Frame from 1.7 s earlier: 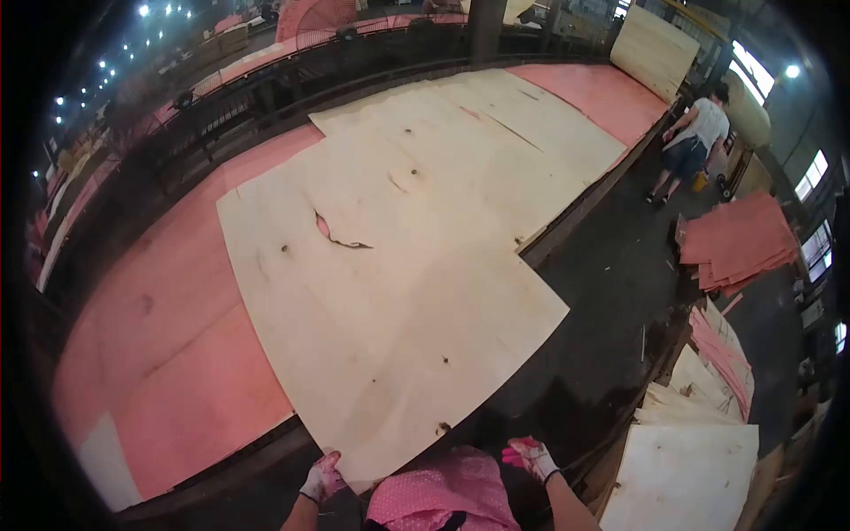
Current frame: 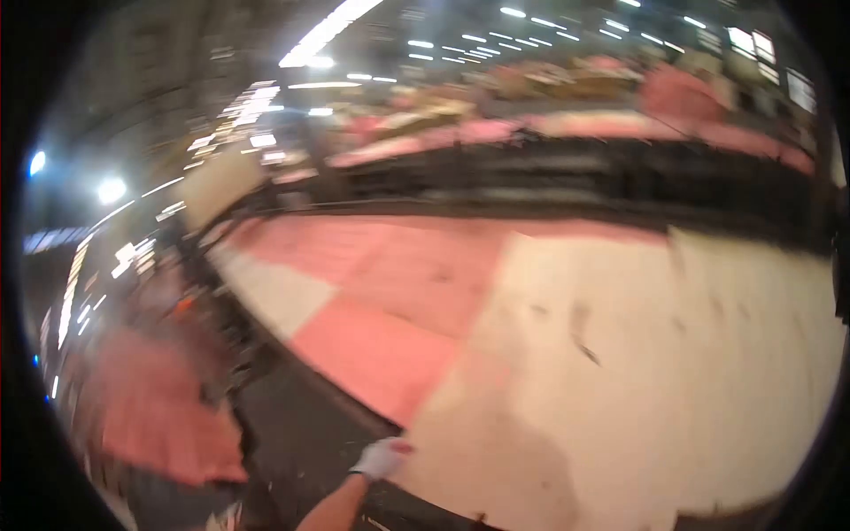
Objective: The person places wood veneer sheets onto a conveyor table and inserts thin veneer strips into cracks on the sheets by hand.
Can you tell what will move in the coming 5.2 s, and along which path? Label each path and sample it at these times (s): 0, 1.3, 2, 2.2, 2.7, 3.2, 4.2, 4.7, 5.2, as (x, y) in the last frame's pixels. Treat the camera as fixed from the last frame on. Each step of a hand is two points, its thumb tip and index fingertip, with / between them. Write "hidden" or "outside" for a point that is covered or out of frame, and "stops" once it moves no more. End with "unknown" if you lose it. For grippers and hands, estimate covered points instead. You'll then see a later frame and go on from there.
pale veneer sheet with crack: (584, 372) (600, 344) (609, 347) (584, 362) (584, 362) (584, 362) (584, 362) hidden hidden
dark bark sliver: (587, 352) (587, 352) (587, 352) (587, 352) (571, 318) hidden hidden hidden hidden
left hand: (405, 458)/(410, 450) (426, 401)/(425, 398) (522, 406)/(522, 377) (590, 392)/(588, 363) (598, 325)/(588, 317) (569, 387)/(569, 384) outside outside outside
right hand: outside/(648, 529) (638, 504)/(636, 506) (641, 498)/(638, 507) (678, 456)/(695, 452) (662, 452)/(686, 444) (662, 454)/(685, 441) outside (266, 528)/(269, 528) (258, 515)/(260, 514)

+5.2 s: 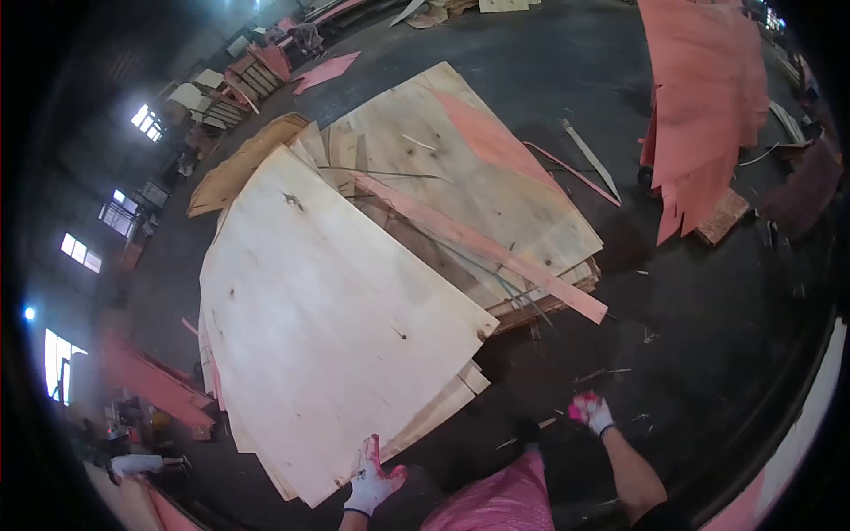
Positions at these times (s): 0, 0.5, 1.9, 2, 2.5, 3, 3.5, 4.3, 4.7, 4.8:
long thin pink veneer strip: (574, 173) (574, 173) (574, 173) (574, 173) (582, 175) (590, 185) (607, 190) (744, 291) (758, 421) (745, 442)
ragged pink veneer sheet: (491, 139) (491, 139) (462, 219) (534, 225) (534, 225) (534, 225) (534, 225) hidden hidden hidden
left hand: (404, 471)/(372, 438) (402, 435)/(384, 422) (589, 217)/(565, 203) (590, 220)/(565, 205) (587, 220)/(570, 215) (583, 219)/(566, 213) (588, 219)/(567, 206) (782, 376)/(780, 378) (748, 502)/(740, 510) (729, 523)/(721, 529)
right hand: (579, 401)/(583, 396) (599, 500)/(605, 497) (684, 261)/(681, 260) (669, 239)/(666, 240) (606, 199)/(609, 195) (604, 220)/(603, 221) (636, 225)/(634, 227) (794, 399)/(794, 391) unknown

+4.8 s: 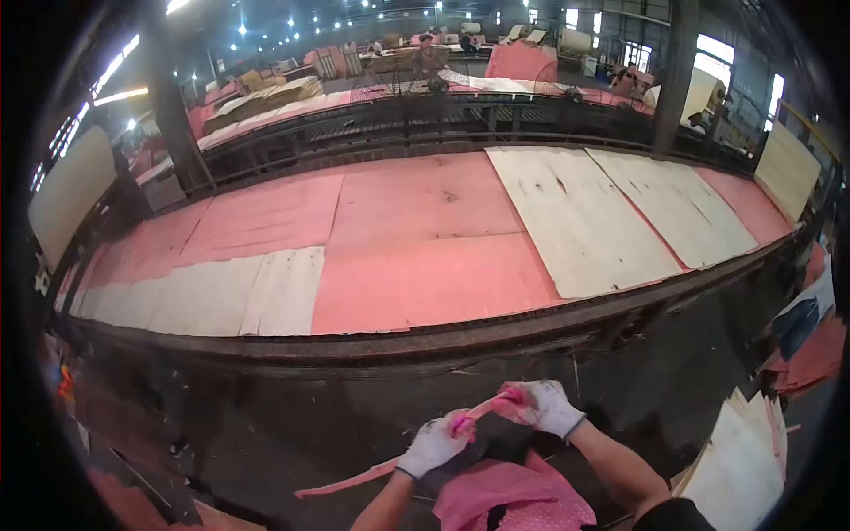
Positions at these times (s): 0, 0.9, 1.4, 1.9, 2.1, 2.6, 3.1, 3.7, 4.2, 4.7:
long thin pink veneer strip: (396, 465) (620, 300) (574, 258) (566, 241) (549, 267) (559, 293) (561, 288) (559, 270) (623, 166) (659, 207)
short pink veneer piece: hidden hidden hidden (599, 194) (584, 186) (565, 185) stops
left hand: (468, 425)/(467, 412) (609, 294)/(605, 294) (589, 239)/(590, 246) (581, 234)/(580, 240) (572, 257)/(564, 263) (561, 270)/(556, 272) (560, 257)/(559, 259) (565, 247)/(559, 252) (610, 156)/(598, 152) (602, 255)/(592, 241)
right hand: (495, 406)/(504, 393) (631, 277)/(627, 278) (605, 260)/(593, 266) (606, 189)/(601, 199) (589, 183)/(586, 191) (566, 182)/(563, 190) (569, 183)/(568, 190) (584, 227)/(583, 229) (608, 217)/(592, 218) (664, 221)/(667, 230)

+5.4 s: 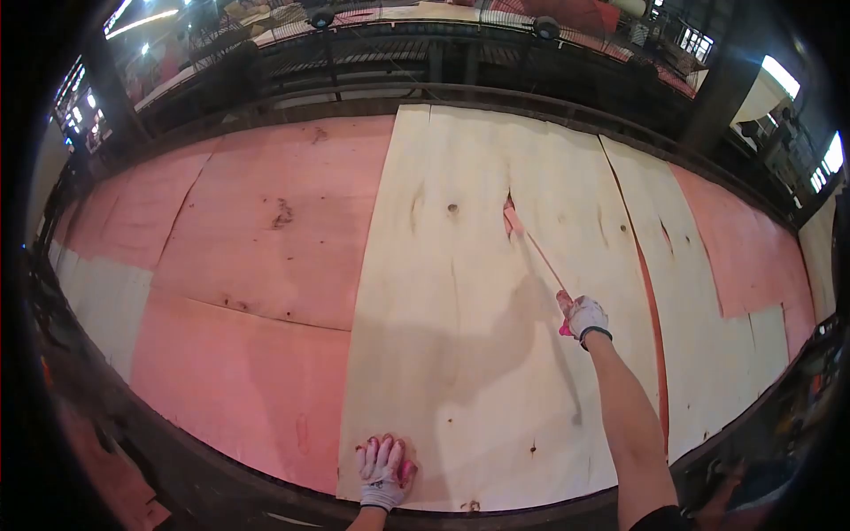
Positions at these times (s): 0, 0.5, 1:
right hand: (563, 296)/(573, 320) (559, 286)/(570, 305) (550, 280)/(562, 303)

